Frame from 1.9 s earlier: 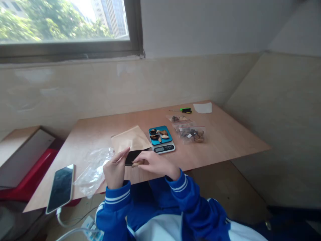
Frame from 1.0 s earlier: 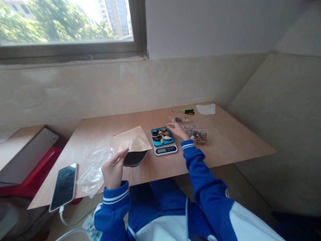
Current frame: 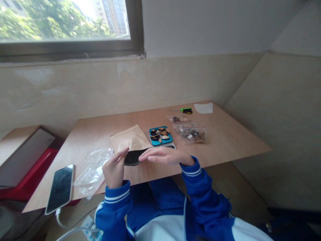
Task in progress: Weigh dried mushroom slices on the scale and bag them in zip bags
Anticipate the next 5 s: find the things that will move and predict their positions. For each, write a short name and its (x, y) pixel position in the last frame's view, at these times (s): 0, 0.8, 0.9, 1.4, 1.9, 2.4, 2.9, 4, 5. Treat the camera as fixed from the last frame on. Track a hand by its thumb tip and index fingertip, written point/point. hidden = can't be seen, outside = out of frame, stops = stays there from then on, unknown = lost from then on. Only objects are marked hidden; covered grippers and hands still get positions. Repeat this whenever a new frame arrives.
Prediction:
clear zip bag with red seal: hidden hidden hidden (102, 167) (123, 162) (136, 160) (149, 149) (145, 145) (148, 151)
left hand: (126, 153)/(127, 149) (128, 156)/(130, 151) (122, 159)/(124, 152) (109, 167)/(109, 166) (122, 153)/(120, 149) (133, 152)/(129, 149) (149, 162)/(145, 149) (142, 147)/(139, 146) (144, 144)/(143, 152)
right hand: (148, 158)/(139, 160) (142, 173)/(136, 173) (143, 173)/(138, 173) (143, 176)/(138, 176) (135, 164)/(131, 157) (139, 160)/(138, 161) (148, 152)/(149, 154) (165, 137)/(161, 134) (163, 135)/(162, 131)

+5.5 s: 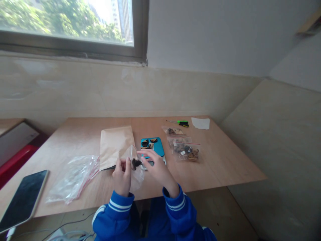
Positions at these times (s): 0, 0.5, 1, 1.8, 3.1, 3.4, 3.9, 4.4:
bunch of dried mushroom slices: (136, 163) (136, 171) (135, 173) (133, 175) hidden hidden hidden hidden
bunch of dried mushroom slices: (147, 149) (147, 148) (151, 147) (136, 165) (136, 174) hidden hidden hidden
bunch of dried mushroom slices: (153, 141) (153, 141) (153, 141) (153, 141) (138, 170) (137, 172) stops
right hand: (142, 158)/(136, 152) (146, 151)/(145, 145) (150, 148)/(149, 142) (142, 168)/(132, 161) (145, 148)/(143, 141) (144, 146)/(145, 138) (149, 145)/(146, 141) (146, 145)/(145, 140)

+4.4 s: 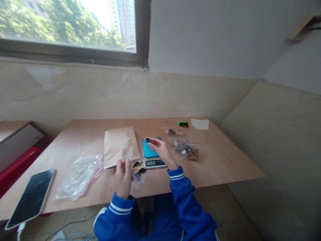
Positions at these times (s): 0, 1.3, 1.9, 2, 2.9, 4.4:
clear zip bag with red seal: (136, 167) (133, 160) (148, 158) (149, 158) (149, 165) (142, 176)
left hand: (130, 160)/(129, 165) (124, 162)/(125, 166) (128, 160)/(126, 154) (130, 159)/(127, 153) (129, 162)/(130, 162) (139, 169)/(139, 168)
right hand: (148, 144)/(147, 140) (138, 176)/(140, 151) (164, 152)/(155, 151) (167, 152)/(157, 151) (170, 153)/(169, 157) (142, 166)/(142, 169)

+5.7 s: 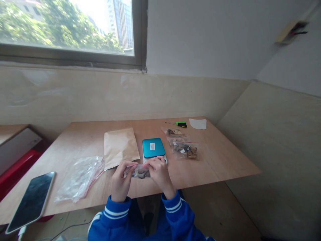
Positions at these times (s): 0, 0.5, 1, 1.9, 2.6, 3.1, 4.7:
brown kraft paper pouch: (121, 147) (121, 147) (121, 147) (121, 147) (121, 147) (121, 147) (127, 155)
clear zip bag with red seal: (139, 171) (140, 170) (140, 172) (145, 168) (192, 158) (186, 153) (183, 151)
left hand: (135, 166)/(136, 166) (133, 165)/(134, 165) (125, 165)/(128, 165) (127, 163)/(131, 161) (116, 167)/(116, 157) (114, 162)/(117, 156) (123, 168)/(125, 162)
right hand: (145, 163)/(142, 168) (150, 162)/(145, 168) (151, 163)/(147, 166) (161, 155)/(158, 161) (196, 153)/(205, 151) (178, 156)/(185, 149) unknown

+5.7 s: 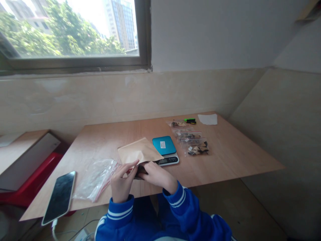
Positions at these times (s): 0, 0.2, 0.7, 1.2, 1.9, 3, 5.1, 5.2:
brown kraft paper pouch: (140, 154) (140, 154) (140, 154) (141, 153) (140, 150) (141, 147) (141, 153) (140, 154)
bunch of dried mushroom slices: (142, 170) (142, 170) (145, 170) (152, 168) (152, 158) (167, 142) (163, 144) (163, 144)
left hand: (137, 167)/(138, 161) (137, 167)/(138, 161) (139, 168)/(140, 161) (140, 167)/(141, 161) (137, 157)/(137, 154) (135, 151)/(133, 149) (138, 165)/(138, 161) (137, 163)/(137, 159)
right hand: (138, 173)/(133, 173) (138, 172)/(134, 171) (143, 172)/(138, 169) (147, 171)/(142, 169) (150, 158)/(148, 155) (165, 139)/(164, 140) (139, 166)/(134, 166) (143, 167)/(137, 173)

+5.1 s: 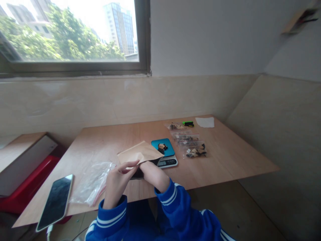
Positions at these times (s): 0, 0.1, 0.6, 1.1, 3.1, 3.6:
bunch of dried mushroom slices: hidden hidden (148, 157) (162, 150) (167, 148) (167, 148)
left hand: (137, 166)/(137, 163) (136, 165)/(136, 161) (133, 158)/(132, 156) (133, 158)/(132, 156) (138, 166)/(139, 163) (136, 165)/(136, 161)
right hand: (138, 168)/(133, 168) (142, 168)/(136, 175) (153, 158)/(150, 158) (168, 148)/(165, 148) (133, 160)/(125, 157) (143, 170)/(137, 172)

